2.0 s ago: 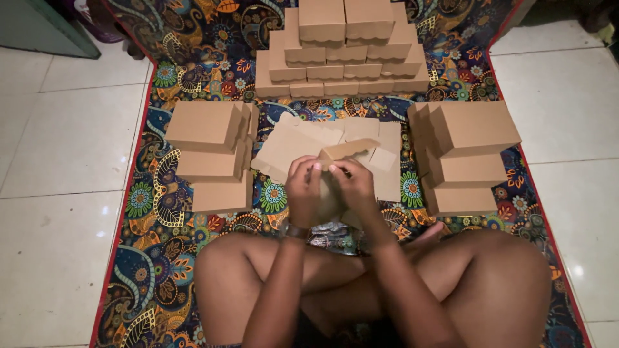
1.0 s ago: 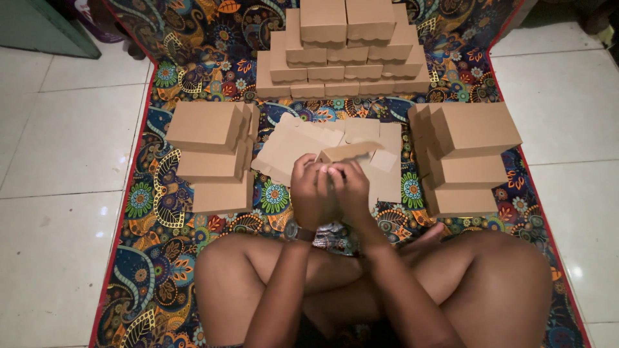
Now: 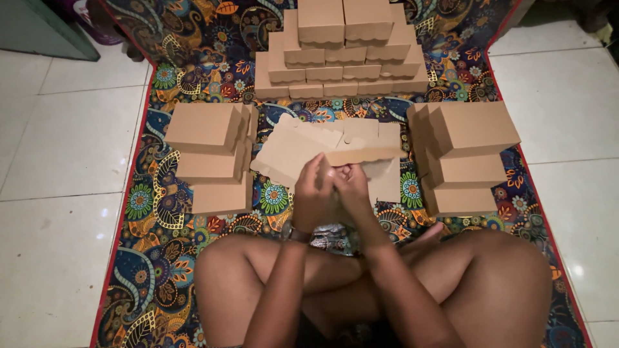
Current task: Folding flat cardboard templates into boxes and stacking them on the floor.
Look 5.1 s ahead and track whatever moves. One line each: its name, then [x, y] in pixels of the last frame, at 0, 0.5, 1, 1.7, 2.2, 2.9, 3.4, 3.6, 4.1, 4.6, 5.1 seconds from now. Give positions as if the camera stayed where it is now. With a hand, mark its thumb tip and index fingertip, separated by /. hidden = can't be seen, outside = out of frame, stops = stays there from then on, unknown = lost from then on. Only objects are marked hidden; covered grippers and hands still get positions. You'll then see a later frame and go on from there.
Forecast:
brown cardboard box with scalloped lid: [356, 174] [317, 187] [317, 177] [308, 168] [303, 172] [315, 182] [317, 180] [318, 183] [321, 189] [323, 192] [319, 162]
left hand: [331, 173]/[322, 155] [285, 165]/[269, 156] [319, 173]/[310, 164] [326, 171]/[325, 164] [322, 173]/[321, 168] [313, 180]/[309, 169] [294, 178]/[289, 157] [291, 189]/[295, 163] [289, 198]/[304, 178] [305, 221]/[314, 185] [301, 188]/[298, 163]
right hand: [331, 172]/[339, 168] [349, 163]/[349, 160] [335, 164]/[335, 165] [328, 170]/[330, 168] [326, 172]/[327, 168] [337, 170]/[347, 158] [349, 165]/[342, 143] [355, 172]/[343, 151] [353, 198]/[343, 181] [351, 209]/[344, 195] [340, 180]/[337, 158]

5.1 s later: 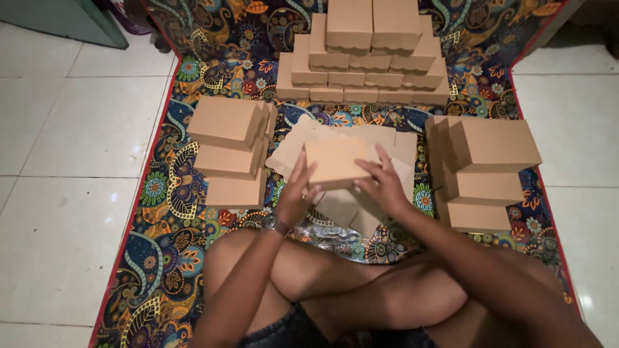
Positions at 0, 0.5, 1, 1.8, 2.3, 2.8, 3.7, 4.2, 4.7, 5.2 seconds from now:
brown cardboard box with scalloped lid: [338, 162] [339, 143] outside outside outside outside outside outside [376, 0] [376, 0]
flat cardboard box template: [334, 195] [334, 195] [334, 195] [334, 195] [334, 195] [334, 195] [334, 195] [334, 195] [329, 151] [338, 175]
left hand: [317, 187]/[317, 161] [315, 166]/[305, 148] [308, 159]/[304, 144] [312, 158]/[309, 144] [312, 158]/[308, 145] [311, 158]/[307, 144] [311, 159]/[307, 145] [313, 171]/[305, 153] [319, 194]/[302, 164] [316, 201]/[300, 198]
right hand: [357, 182]/[356, 160] [366, 157]/[373, 129] [421, 0]/outside [381, 31]/outside [385, 10]/outside [363, 15]/outside [397, 9]/outside [392, 15]/outside [381, 166]/[390, 159] [383, 178]/[387, 177]

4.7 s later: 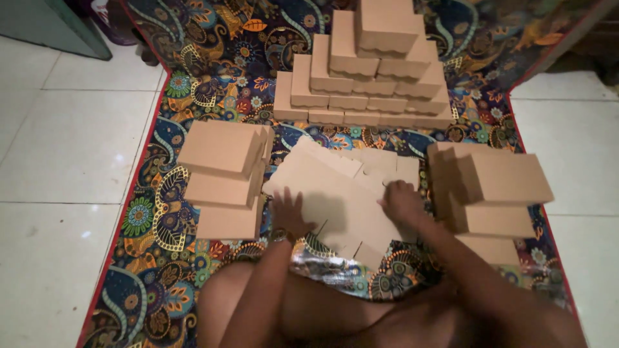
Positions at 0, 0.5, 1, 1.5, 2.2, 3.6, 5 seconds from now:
flat cardboard box template: [336, 198] [334, 205] [342, 201] [340, 202] [343, 200] [340, 198] [414, 166]
left hand: [315, 226]/[299, 194] [311, 231]/[295, 226] [331, 243]/[315, 243] [328, 245]/[317, 243] [344, 240]/[337, 232] [330, 244]/[331, 237] [336, 242]/[328, 240]
right hand: [380, 200]/[389, 193] [383, 214]/[387, 213] [387, 209]/[393, 209] [393, 220]/[401, 216] [361, 238]/[356, 227] [333, 236]/[334, 231] [450, 194]/[441, 194]

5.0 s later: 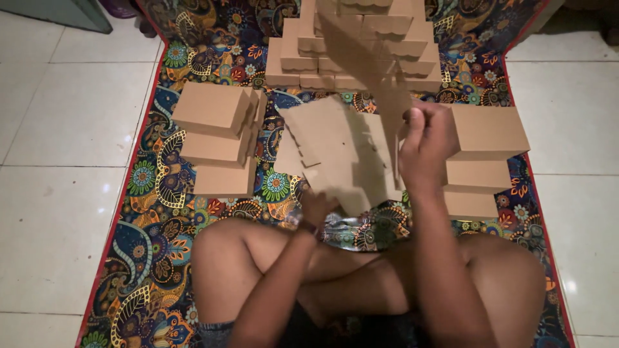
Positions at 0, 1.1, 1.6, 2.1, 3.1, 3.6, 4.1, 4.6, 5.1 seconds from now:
flat cardboard box template: [377, 82] [322, 155] [324, 160] [336, 154] [333, 152] [333, 147] [329, 153] stops
flat cardboard box template: [329, 155] [384, 165] stops
left hand: [330, 195]/[323, 195] [313, 179]/[322, 179] [319, 180]/[320, 181] [319, 165]/[311, 157] [330, 174]/[316, 156] [318, 151]/[298, 144] [319, 167]/[315, 149] [312, 143]/[303, 144] [316, 151]/[316, 135]
right hand: [415, 111]/[408, 113] [320, 181]/[321, 190] [348, 175]/[351, 169] [371, 162]/[378, 132] [328, 183]/[337, 164] [352, 159]/[361, 161] [335, 161]/[346, 151] [352, 151]/[371, 140] [346, 146]/[346, 135]

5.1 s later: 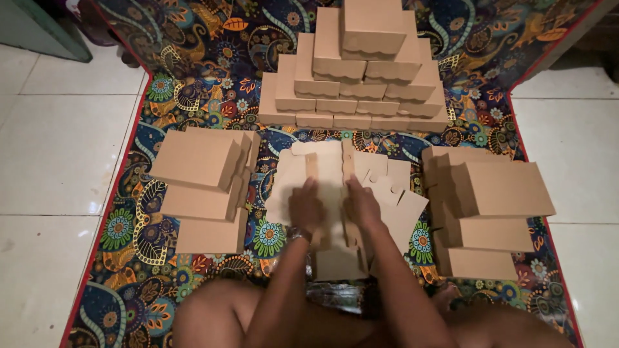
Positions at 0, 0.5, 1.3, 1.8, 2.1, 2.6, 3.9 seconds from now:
left hand: [316, 202]/[315, 184] [311, 174]/[297, 160] [307, 167]/[306, 141] [325, 275]/[321, 255] [318, 265]/[324, 238] [316, 261]/[321, 243] [317, 237]/[312, 208]
right hand: [349, 200]/[348, 186] [351, 175]/[352, 159] [353, 170]/[352, 152] [349, 266]/[353, 256] [348, 271]/[360, 261] [354, 274]/[355, 257] [359, 257]/[349, 221]

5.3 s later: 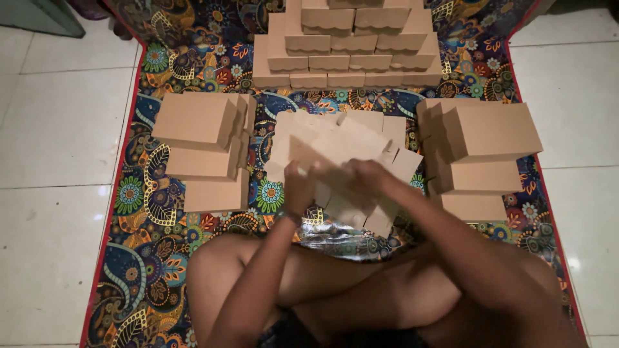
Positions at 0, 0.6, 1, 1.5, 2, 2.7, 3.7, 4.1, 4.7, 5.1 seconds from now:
flat cardboard box template: [337, 164] [332, 173] [329, 178] [332, 183] [334, 187] [326, 181] [312, 182] [308, 181] [312, 182] [321, 168]
left hand: [321, 164]/[300, 155] [300, 181]/[294, 166] [300, 179]/[297, 166] [298, 178]/[295, 168] [297, 179]/[295, 169] [295, 175]/[289, 164] [303, 176]/[298, 167] [303, 179]/[296, 175] [303, 178]/[294, 172] [304, 172]/[299, 164]
right hand: [342, 174]/[345, 174] [375, 163]/[382, 151] [373, 168]/[367, 154] [378, 181]/[371, 143] [375, 181]/[372, 142] [369, 186]/[361, 143] [328, 175]/[320, 153] [316, 190]/[311, 172] [324, 185]/[330, 162] [356, 146]/[349, 135]

